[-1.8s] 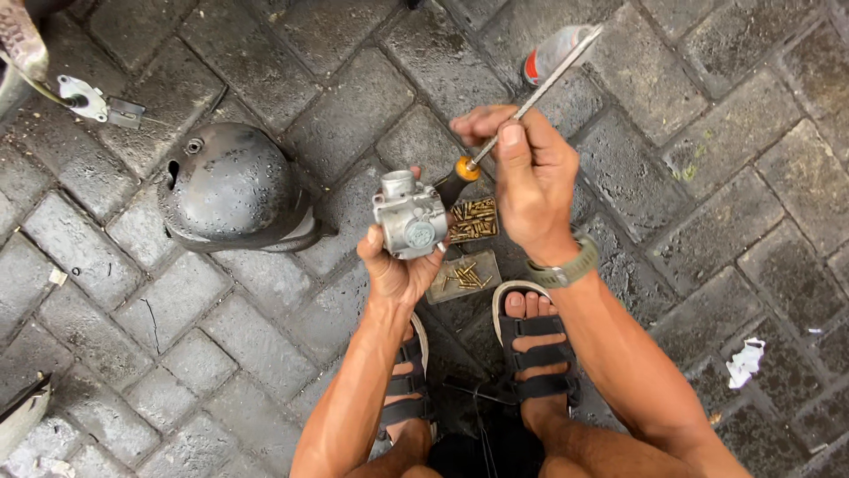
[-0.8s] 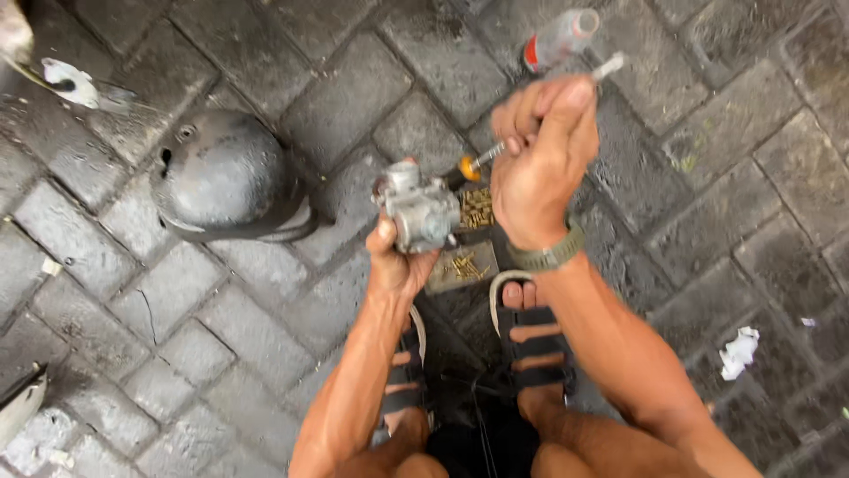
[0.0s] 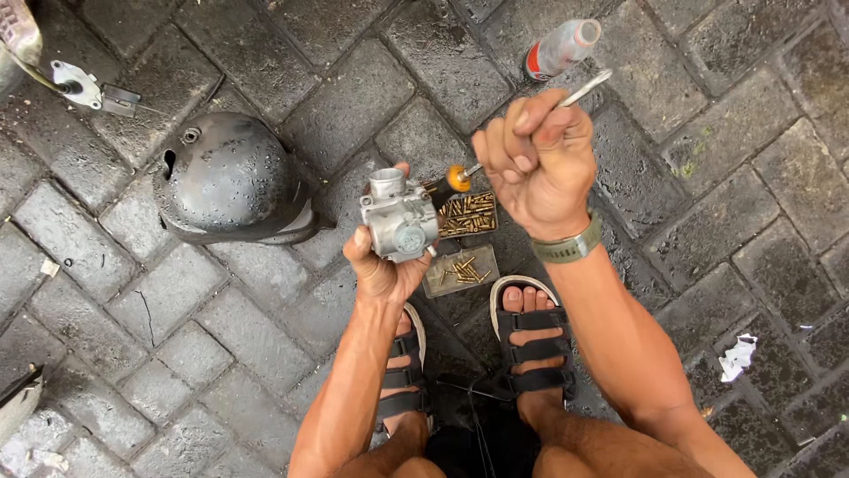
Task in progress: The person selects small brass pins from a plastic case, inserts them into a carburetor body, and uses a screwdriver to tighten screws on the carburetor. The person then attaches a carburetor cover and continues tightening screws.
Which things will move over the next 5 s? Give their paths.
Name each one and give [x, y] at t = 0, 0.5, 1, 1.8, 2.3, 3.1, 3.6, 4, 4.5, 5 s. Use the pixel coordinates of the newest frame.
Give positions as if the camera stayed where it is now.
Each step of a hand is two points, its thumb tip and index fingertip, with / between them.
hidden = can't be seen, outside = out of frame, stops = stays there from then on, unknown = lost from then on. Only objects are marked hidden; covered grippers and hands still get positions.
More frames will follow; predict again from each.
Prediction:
silver carburetor: [399, 216] [392, 199] [380, 168] [389, 165] [391, 167] [409, 168] [408, 167] [405, 166] [407, 167] [400, 167]
screwdriver with black and orange handle: [463, 175] [458, 149] [518, 223] [499, 207] [501, 210] [447, 170] [450, 154] [444, 167] [441, 172] [427, 166]
left hand: [360, 236]/[403, 171] [357, 218]/[390, 163] [355, 182]/[381, 160] [367, 177]/[388, 162] [372, 177]/[384, 163] [382, 172]/[411, 164] [384, 172]/[421, 157] [386, 174]/[418, 174] [388, 177]/[422, 166] [383, 180]/[404, 187]
right hand: [564, 114]/[526, 134] [440, 179]/[430, 139] [527, 245]/[526, 216] [521, 228]/[510, 197] [527, 232]/[512, 193] [443, 195]/[438, 157] [426, 175]/[410, 185] [403, 198]/[411, 190] [408, 199]/[415, 191] [413, 214]/[418, 186]

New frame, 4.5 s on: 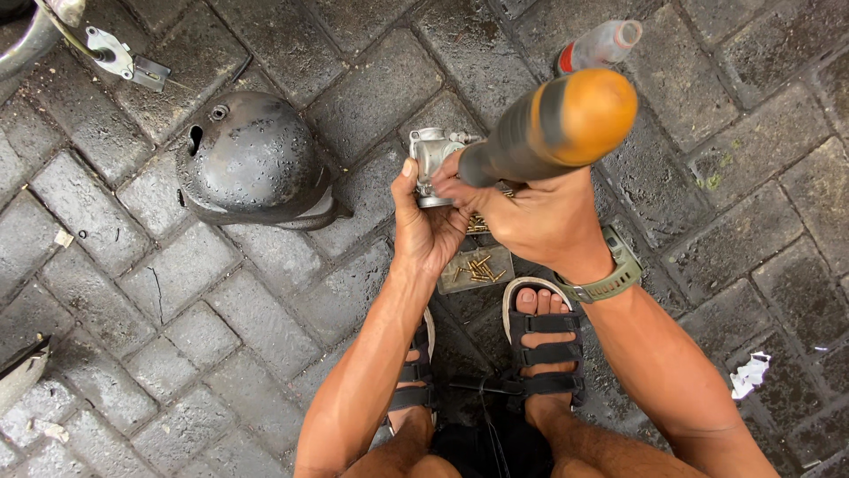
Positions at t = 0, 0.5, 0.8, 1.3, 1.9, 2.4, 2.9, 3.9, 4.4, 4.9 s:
silver carburetor: [432, 161] [427, 160] [429, 161] [433, 174] [429, 192] [431, 191] [427, 186] [434, 186] stops
screwdriver with black and orange handle: [478, 165] [464, 158] [472, 170] [650, 159] [567, 143] [536, 163] [519, 147] [510, 144] [519, 131] [521, 128]
left hand: [413, 170]/[447, 161] [410, 172]/[429, 181] [406, 169]/[444, 169] [403, 188]/[440, 162] [397, 208]/[431, 159] [399, 207]/[433, 169] [397, 198]/[430, 170] [404, 201]/[436, 177] stops
right hand: [442, 190]/[450, 183] [446, 206]/[453, 178] [439, 184]/[441, 177] [562, 155]/[549, 154] [518, 154]/[494, 158] [490, 169]/[482, 173] [493, 167]/[477, 137] [503, 157]/[473, 153] [484, 157]/[483, 125] [502, 175]/[544, 53]

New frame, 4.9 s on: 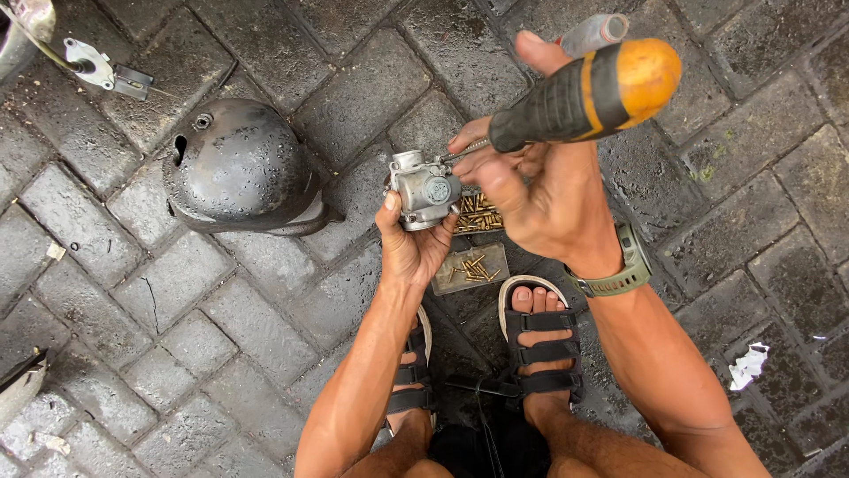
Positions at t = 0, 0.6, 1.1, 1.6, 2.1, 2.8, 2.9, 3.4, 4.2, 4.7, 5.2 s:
silver carburetor: [424, 190] [426, 189] [421, 191] [416, 192] [419, 183] [422, 181] [422, 181] [412, 174] [402, 179] [400, 176] [394, 174]
screwdriver with black and orange handle: [504, 131] [502, 131] [518, 165] [522, 181] [503, 225] [487, 222] [480, 226] [486, 216] [452, 229] [462, 230] [455, 231]
left hand: [394, 200]/[427, 181] [399, 201]/[427, 179] [392, 209]/[424, 180] [387, 211]/[419, 184] [389, 197]/[424, 174] [391, 192]/[422, 172] [395, 190]/[427, 176] [369, 165]/[411, 160] [370, 162]/[397, 169] [367, 162]/[389, 165] [361, 161]/[384, 158]
right hand: [485, 181]/[526, 53] [499, 155]/[506, 118] [503, 191]/[541, 152] [510, 204]/[548, 177] [509, 247]/[514, 207] [494, 249]/[483, 208] [493, 252]/[470, 221] [521, 255]/[508, 202] [512, 258]/[475, 235] [510, 282]/[495, 236] [479, 267]/[500, 236]

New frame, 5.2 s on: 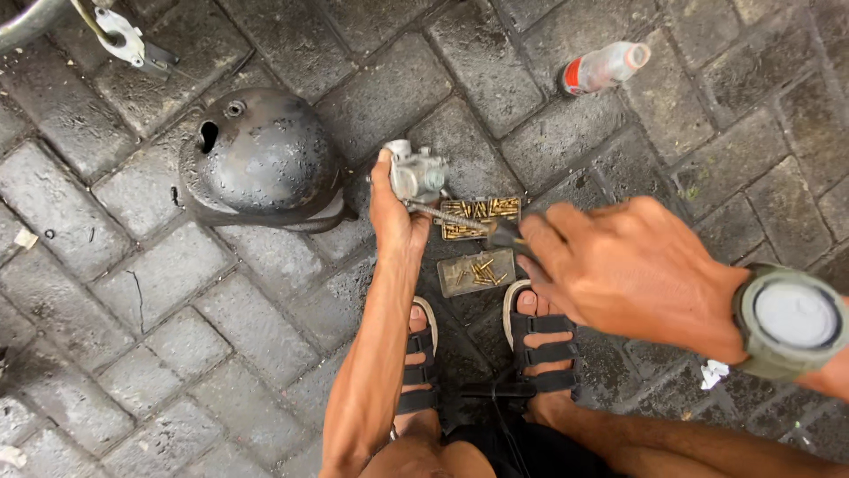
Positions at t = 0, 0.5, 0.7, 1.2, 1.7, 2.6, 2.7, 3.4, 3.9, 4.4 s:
screwdriver with black and orange handle: [500, 232] [508, 249] [528, 247] [551, 204] [543, 192] [539, 204] [544, 206] [583, 179] [506, 134] [495, 131]
left hand: [386, 159]/[405, 158] [375, 165]/[394, 154] [385, 151]/[409, 147] [364, 159]/[390, 149] [373, 163]/[392, 143] [381, 177]/[385, 158] [386, 176]/[387, 156] [365, 162]/[376, 135] [369, 166]/[385, 140] [376, 169]/[398, 144]
right hand: [524, 268]/[544, 238] [531, 299]/[544, 258] [542, 310]/[567, 249] [587, 238]/[597, 211] [581, 222]/[581, 200] [596, 217]/[570, 206] [576, 240]/[583, 210] [602, 217]/[626, 180] [527, 173]/[511, 158] [513, 173]/[503, 159]

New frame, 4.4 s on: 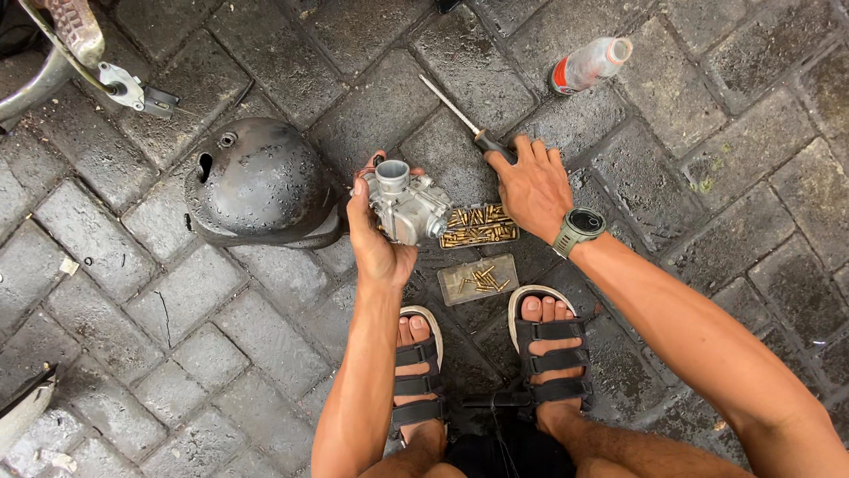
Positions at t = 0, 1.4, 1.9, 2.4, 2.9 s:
silver carburetor: [407, 203] [414, 224] [425, 205] [454, 188] [457, 186]
left hand: [359, 188]/[382, 162] [364, 198]/[393, 163] [353, 201]/[385, 159] [364, 200]/[396, 152] [454, 233]/[398, 148]
right hand: [505, 180]/[495, 166] [501, 179]/[482, 159] [452, 260]/[466, 196] [514, 187]/[465, 193] [514, 183]/[466, 194]

